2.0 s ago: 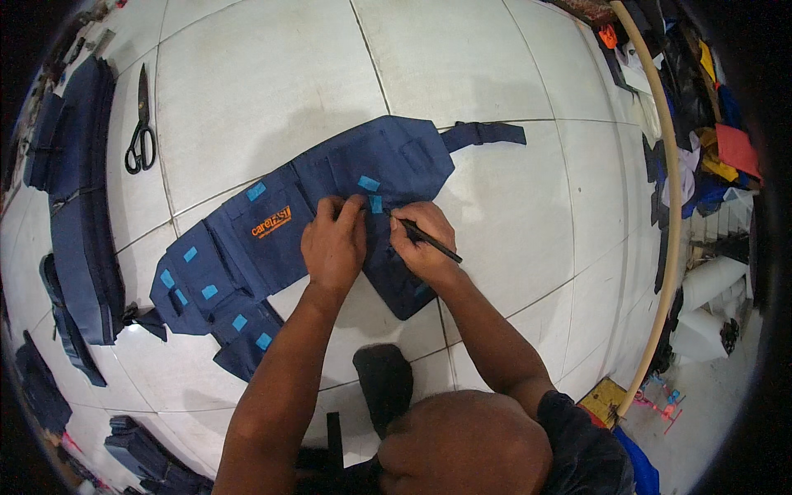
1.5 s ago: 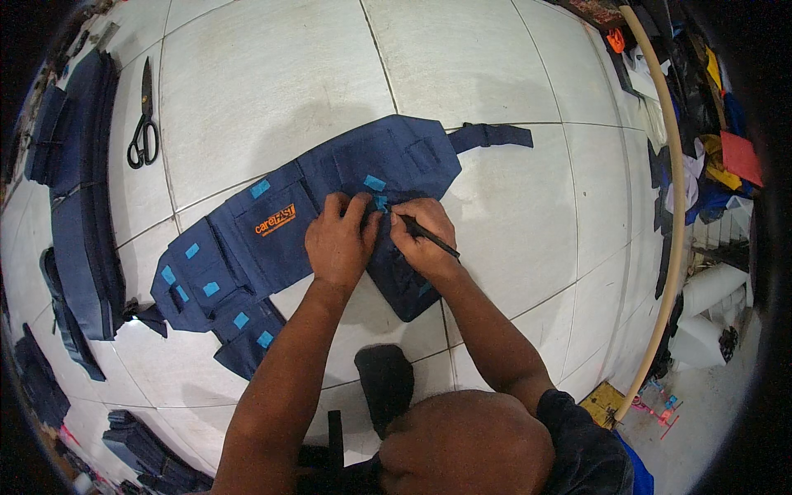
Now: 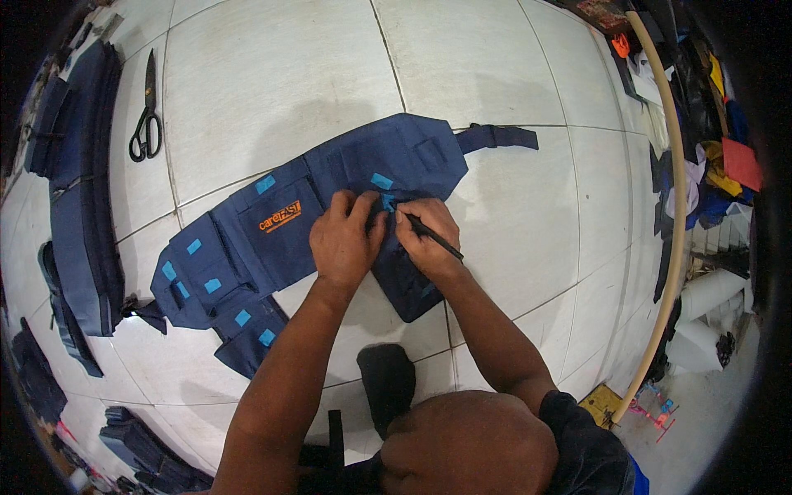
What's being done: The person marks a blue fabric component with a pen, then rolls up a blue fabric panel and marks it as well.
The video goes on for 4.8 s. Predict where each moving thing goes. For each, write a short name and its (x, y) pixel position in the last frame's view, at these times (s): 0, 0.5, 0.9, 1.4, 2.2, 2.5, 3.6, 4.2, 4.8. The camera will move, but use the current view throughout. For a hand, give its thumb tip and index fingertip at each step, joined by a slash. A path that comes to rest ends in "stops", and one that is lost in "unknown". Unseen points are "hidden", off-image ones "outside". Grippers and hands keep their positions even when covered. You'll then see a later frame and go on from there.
navy tool belt with blue tape and orange logo: (303, 210) (303, 210) (303, 210) (303, 210) (303, 210) (303, 210) (303, 210) (281, 239) (276, 248)
black pen: (432, 235) (427, 236) (429, 236) (431, 236) (434, 235) (430, 234) (450, 234) (345, 291) (296, 302)
left hand: (381, 219)/(372, 197) (381, 217)/(372, 197) (381, 219)/(372, 197) (381, 219)/(371, 197) (380, 219)/(372, 197) (377, 214)/(371, 197) (357, 217)/(359, 195) (235, 344)/(219, 334) (269, 351)/(248, 342)
right hand: (398, 219)/(402, 208) (397, 221)/(400, 209) (397, 220)/(399, 208) (398, 224)/(401, 213) (401, 222)/(403, 215) (397, 226)/(401, 215) (436, 204)/(436, 189) (320, 284)/(312, 273) (260, 302)/(260, 292)

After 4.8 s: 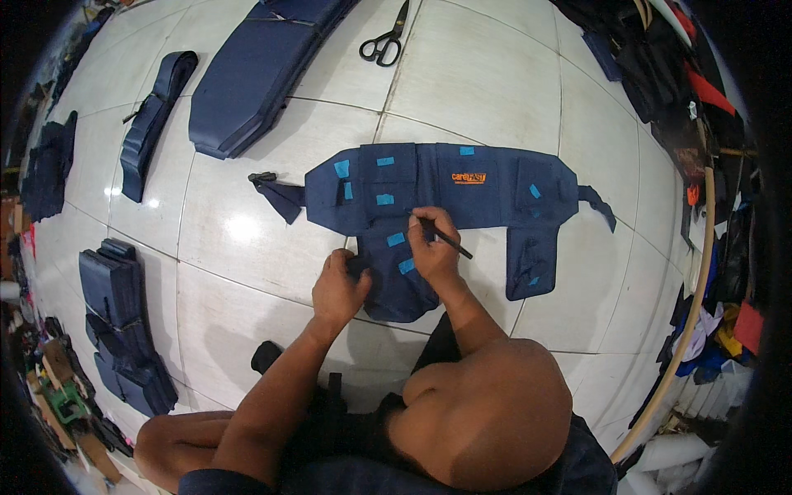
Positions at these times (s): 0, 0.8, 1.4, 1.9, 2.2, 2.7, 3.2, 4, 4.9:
black pen: (443, 236) (424, 222) (419, 224) (456, 235) (434, 263) (430, 268) (430, 268) stops
left hand: (367, 272)/(349, 255) (381, 249)/(378, 207) (382, 249)/(379, 207) (377, 246)/(372, 210) (380, 268)/(386, 247) (380, 273)/(390, 249) (380, 275)/(389, 250) (386, 273)/(392, 253) (383, 275)/(395, 255)
right hand: (412, 220)/(416, 213) (393, 211)/(399, 207) (393, 214)/(397, 210) (421, 219)/(427, 217) (404, 251)/(409, 247) (402, 255)/(407, 250) (404, 255)/(409, 252) (406, 262)/(411, 256) (407, 262)/(412, 255)

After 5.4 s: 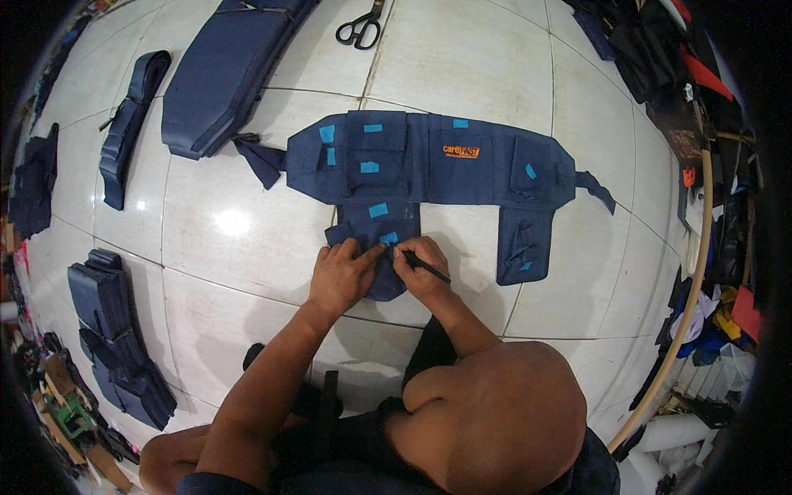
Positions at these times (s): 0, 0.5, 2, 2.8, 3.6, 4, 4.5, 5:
navy tool belt with blue tape and orange logo: (439, 162) (439, 162) (439, 162) (444, 157) (458, 138) (458, 136) (465, 131) (465, 131)
black pen: (423, 265) (423, 264) (424, 264) (446, 265) (518, 284) (481, 304) (521, 294) (513, 290)
left hand: (370, 268)/(382, 248) (370, 269)/(380, 248) (370, 269)/(381, 248) (366, 256)/(376, 238) (371, 252)/(367, 234) (368, 239)/(363, 212) (468, 276)/(487, 254) (466, 267)/(479, 243)
right hand: (395, 254)/(401, 248) (397, 253)/(402, 248) (396, 253)/(402, 246) (416, 248)/(422, 245) (496, 256)/(501, 252) (464, 285)/(470, 279) (505, 269)/(511, 266) (501, 266)/(506, 262)

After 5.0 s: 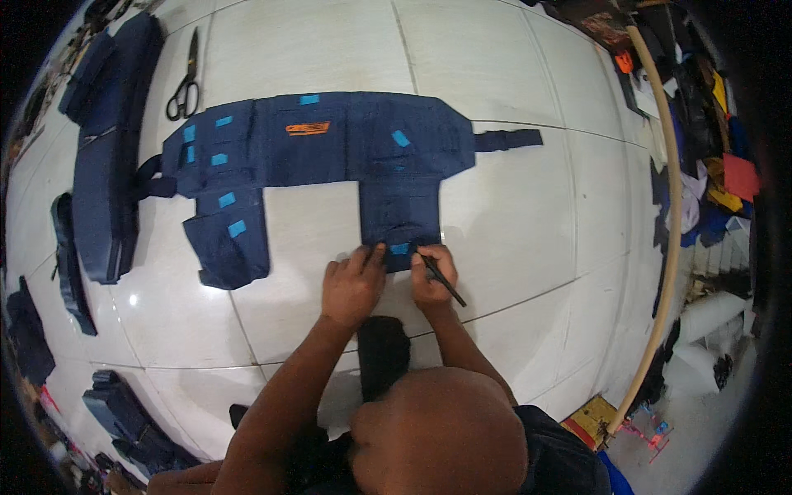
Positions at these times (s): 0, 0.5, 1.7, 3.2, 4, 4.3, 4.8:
navy tool belt with blue tape and orange logo: (307, 146) (307, 146) (307, 146) (298, 144) (412, 79) stops
black pen: (441, 278) (437, 284) (432, 286) (435, 252) (520, 210) (398, 281) (344, 310)
left hand: (380, 274)/(382, 246) (375, 274)/(392, 252) (379, 274)/(391, 249) (220, 270)/(191, 259) (311, 194)/(287, 181) (208, 287)/(206, 269) (182, 325)/(184, 314)
right hand: (417, 259)/(422, 252) (409, 266)/(416, 259) (406, 266)/(412, 260) (429, 235)/(440, 214) (514, 198)/(521, 188) (386, 287)/(381, 278) (349, 313)/(350, 306)

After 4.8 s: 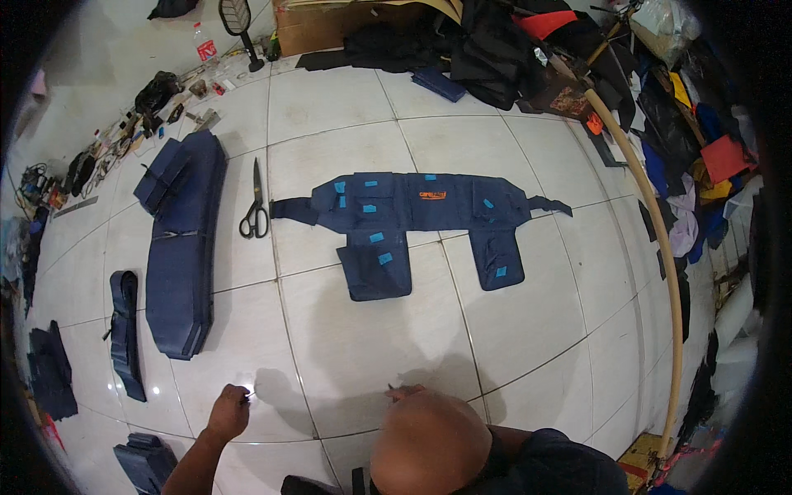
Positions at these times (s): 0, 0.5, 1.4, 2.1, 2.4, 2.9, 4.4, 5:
black pen: (392, 390) (272, 339) (227, 369) (350, 284) (437, 347) (368, 143) hidden hidden
black pen cap: (246, 396) (225, 372) (221, 396) hidden hidden hidden hidden hidden
left hand: (245, 403)/(248, 394) (228, 386)/(230, 371) (223, 409)/(225, 394) (232, 364)/(226, 351) (225, 494)/outside (210, 444)/(214, 439) (265, 150)/(267, 199) (250, 161)/(252, 208)
right hand: (397, 391)/(397, 387) (261, 349)/(257, 343) (218, 395)/(220, 384) (335, 283)/(331, 290) (447, 358)/(451, 342) (366, 156)/(384, 155) outside outside

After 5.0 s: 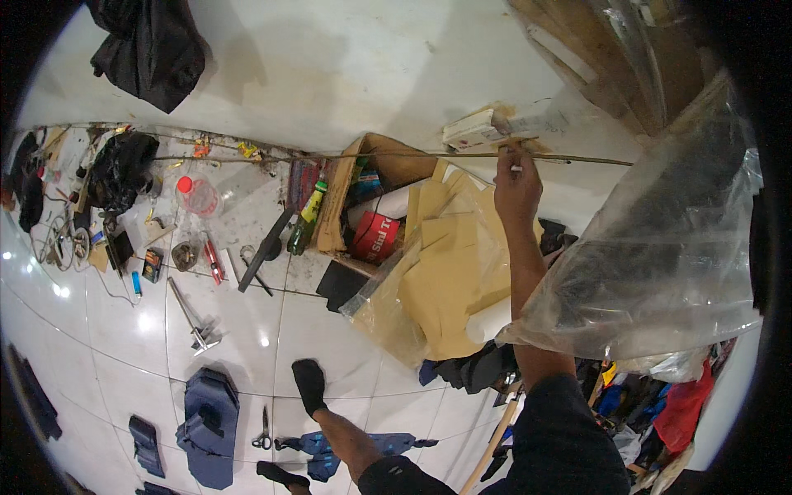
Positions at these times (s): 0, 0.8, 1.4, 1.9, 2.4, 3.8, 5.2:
left hand: outside outside outside outside outside outside (213, 446)/(202, 427)
right hand: (501, 155)/(508, 147) (504, 133)/(499, 137) (496, 129)/(491, 141) (491, 125)/(489, 134) (497, 123)/(495, 138) (544, 140)/(549, 136) outside

